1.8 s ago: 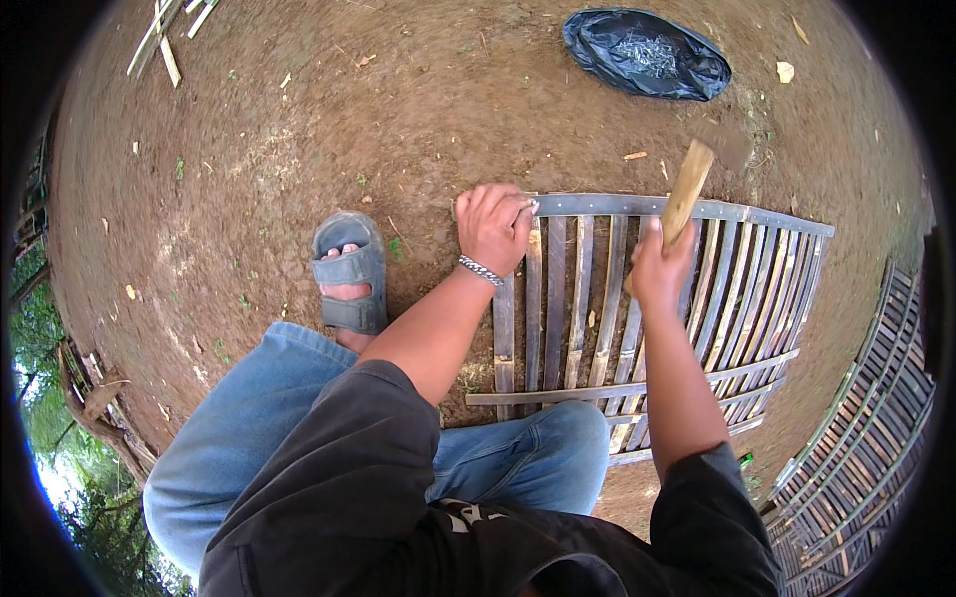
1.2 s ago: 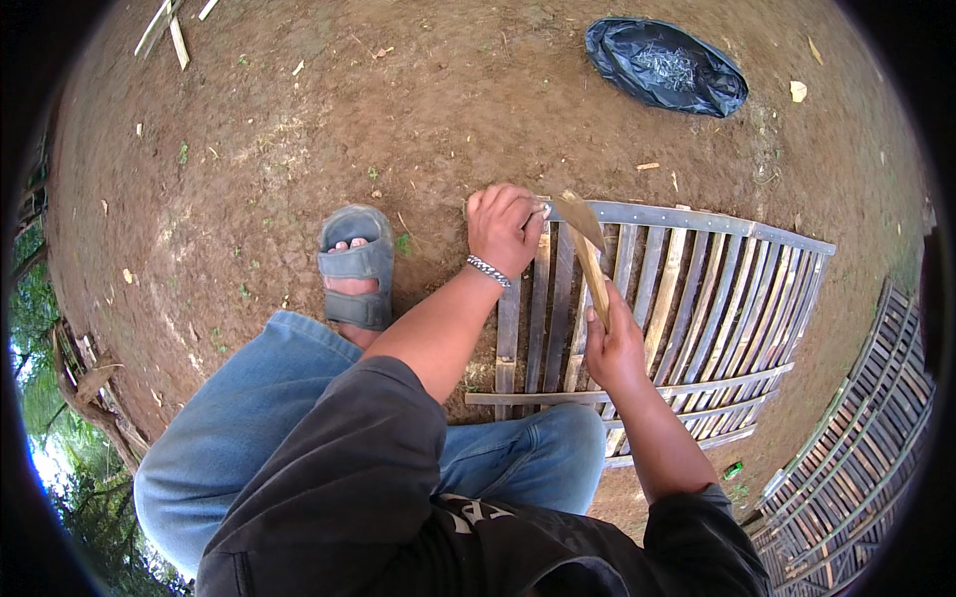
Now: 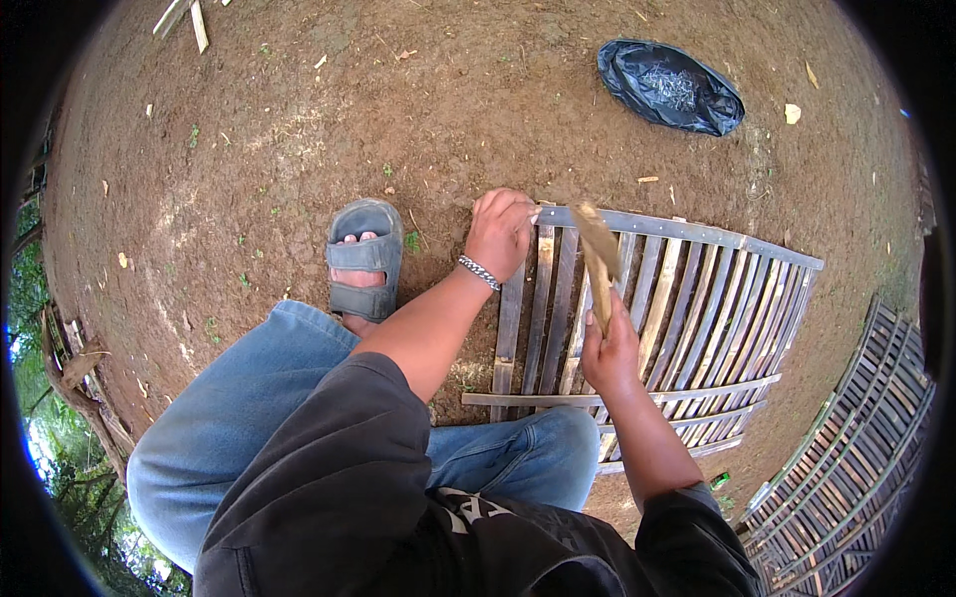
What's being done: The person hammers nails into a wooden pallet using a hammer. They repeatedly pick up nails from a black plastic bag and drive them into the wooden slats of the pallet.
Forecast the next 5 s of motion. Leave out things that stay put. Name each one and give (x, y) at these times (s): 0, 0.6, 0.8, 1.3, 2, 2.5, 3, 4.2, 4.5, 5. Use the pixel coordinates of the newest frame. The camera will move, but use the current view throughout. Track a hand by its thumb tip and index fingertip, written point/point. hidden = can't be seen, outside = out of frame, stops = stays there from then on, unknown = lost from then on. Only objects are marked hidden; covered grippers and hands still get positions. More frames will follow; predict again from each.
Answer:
hammer with wooden handle: (597, 269) (602, 273) (581, 263) (628, 287) (601, 281) (718, 272) (702, 292) outside outside outside
left hand: (526, 220)/(534, 213) (521, 214)/(533, 210) (523, 216)/(532, 212) (525, 216)/(533, 212) (520, 218)/(532, 213) (563, 279)/(580, 222) (559, 306)/(582, 235) unknown
right hand: (591, 317)/(602, 284) (591, 323)/(607, 286) (591, 317)/(602, 282) (590, 312)/(607, 285) (588, 309)/(597, 285) (685, 280)/(695, 291) (675, 295)/(690, 305) outside outside outside

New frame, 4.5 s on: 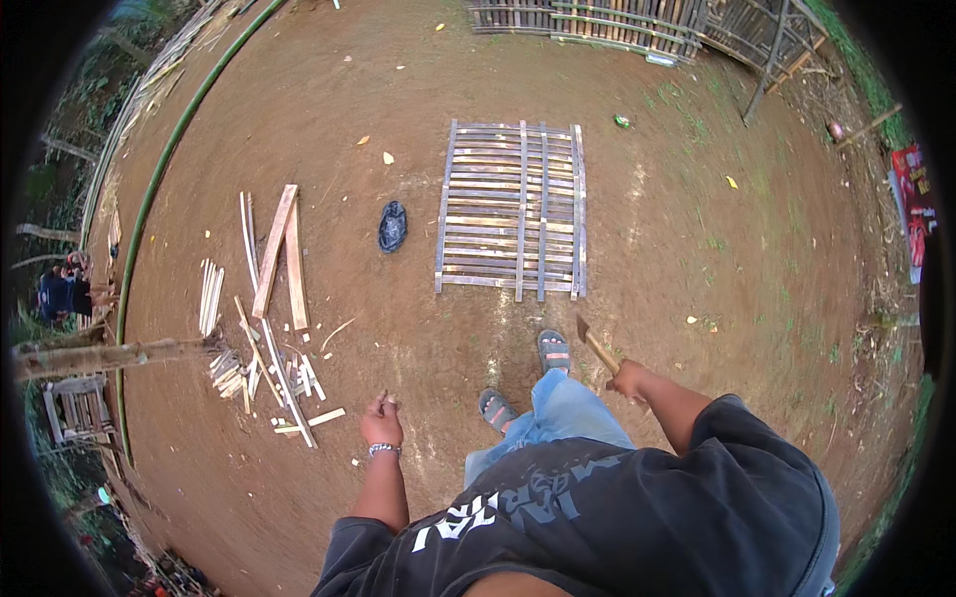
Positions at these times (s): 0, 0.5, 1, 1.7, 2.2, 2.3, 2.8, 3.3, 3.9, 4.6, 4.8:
hammer with wooden handle: (602, 354) (621, 372) (575, 332) (395, 447) (437, 479) (438, 477) (417, 443) (421, 461) (416, 469) (413, 463) (419, 455)
left hand: (395, 410)/(387, 401) (395, 482)/(386, 473) (436, 425)/(422, 414) (391, 431)/(383, 424) (444, 479)/(443, 478) (439, 470)/(440, 470) (427, 446)/(426, 445) (429, 471)/(426, 466) (426, 474)/(423, 468) (423, 472)/(422, 465) (427, 464)/(425, 458)
right hand: (604, 389)/(619, 383) (621, 386)/(631, 380) (592, 362)/(595, 348) (577, 349)/(573, 327) (537, 361)/(538, 338) (535, 363)/(537, 339) (538, 373)/(542, 350) (533, 387)/(539, 365) (531, 390)/(539, 367) (525, 384)/(534, 360) (528, 377)/(537, 352)

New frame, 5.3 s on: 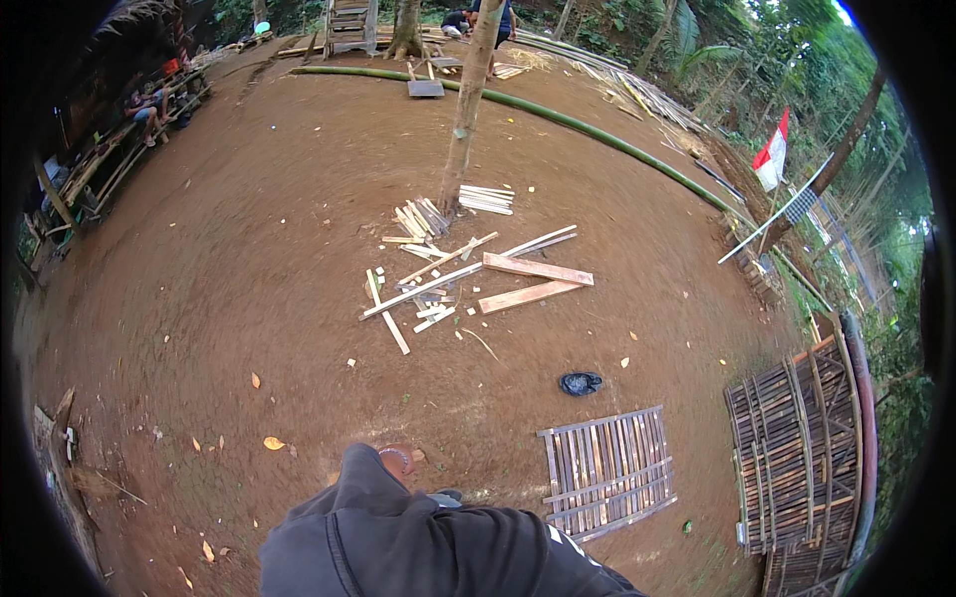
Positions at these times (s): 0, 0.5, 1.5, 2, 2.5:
hammer with wooden handle: (406, 458) (409, 455) (578, 481) (538, 468) (554, 517)
left hand: (401, 471)/(398, 467) (404, 466)/(399, 462) (594, 490)/(604, 485) (543, 473)/(559, 457) (573, 523)/(582, 512)
right hand: (564, 527)/(574, 526) (562, 524)/(572, 523) (623, 476)/(597, 465) (599, 494)/(578, 486) (584, 524)/(580, 518)

